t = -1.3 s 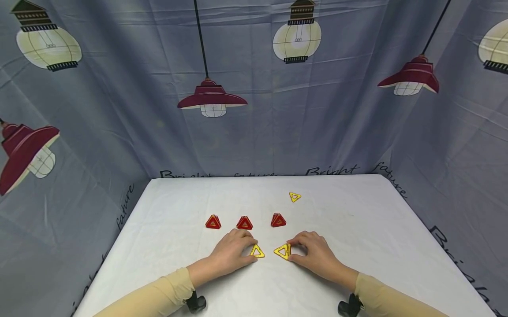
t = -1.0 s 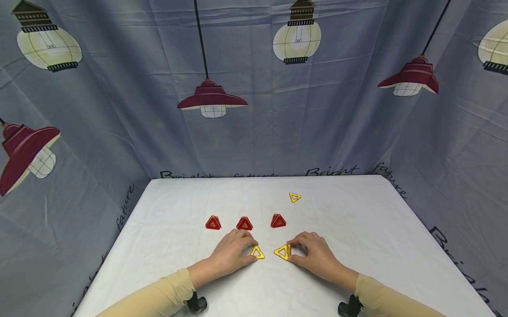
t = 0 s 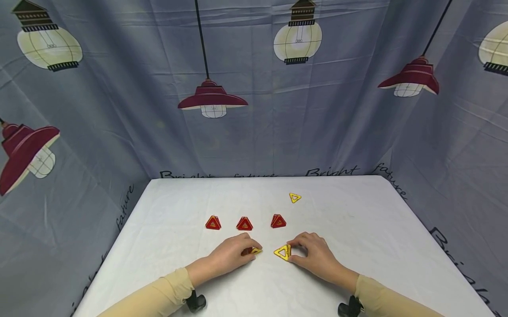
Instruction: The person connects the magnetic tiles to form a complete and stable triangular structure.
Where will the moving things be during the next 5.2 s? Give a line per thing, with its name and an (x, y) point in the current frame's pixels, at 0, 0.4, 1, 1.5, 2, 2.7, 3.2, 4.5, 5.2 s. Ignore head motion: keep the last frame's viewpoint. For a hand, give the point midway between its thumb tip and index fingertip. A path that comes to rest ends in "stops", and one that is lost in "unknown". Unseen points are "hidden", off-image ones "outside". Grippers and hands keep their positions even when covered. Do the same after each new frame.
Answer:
red and yellow triangular magnetic tile: (256, 251) (256, 252) (266, 247) (276, 246) (277, 245) (276, 245) (278, 246) (275, 253) (276, 254)
left hand: (263, 254) (261, 256) (272, 250) (280, 247) (282, 247) (283, 247) (283, 250) (278, 252) (278, 252)
right hand: (292, 254) (292, 253) (291, 250) (288, 248) (287, 246) (287, 249) (289, 253) (307, 220) (302, 204)

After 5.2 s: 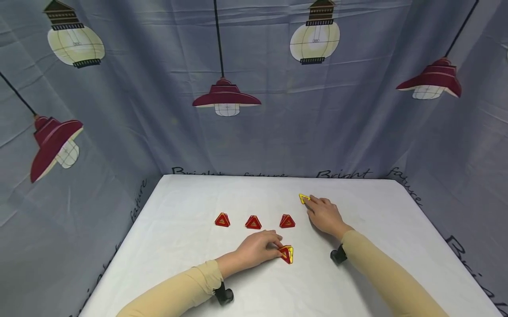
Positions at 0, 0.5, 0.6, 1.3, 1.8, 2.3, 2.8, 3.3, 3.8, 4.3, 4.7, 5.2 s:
red and yellow triangular magnetic tile: (304, 198) (308, 206) (310, 208) (311, 230) (312, 243) (312, 244) (312, 243) (310, 241) (309, 240) (310, 241) (310, 242) (307, 245)
right hand: (312, 205) (315, 214) (317, 217) (321, 240) (321, 253) (320, 242) (319, 245) (317, 244) (316, 243) (318, 244) (310, 245) (308, 247)

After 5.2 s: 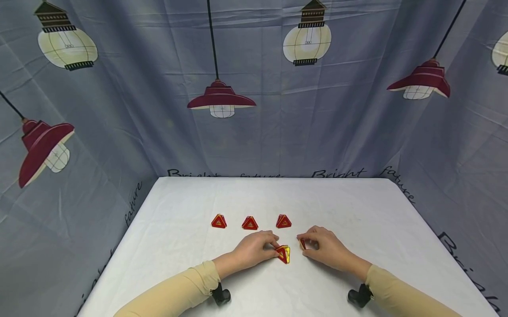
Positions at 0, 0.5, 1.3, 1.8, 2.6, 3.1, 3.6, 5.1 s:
red and yellow triangular magnetic tile: (302, 244) (295, 247) (289, 252) (289, 251) (288, 252) (288, 252) (292, 250) hidden
right hand: (304, 246) (297, 250) (291, 253) (291, 254) (292, 259) (290, 257) (297, 254) unknown

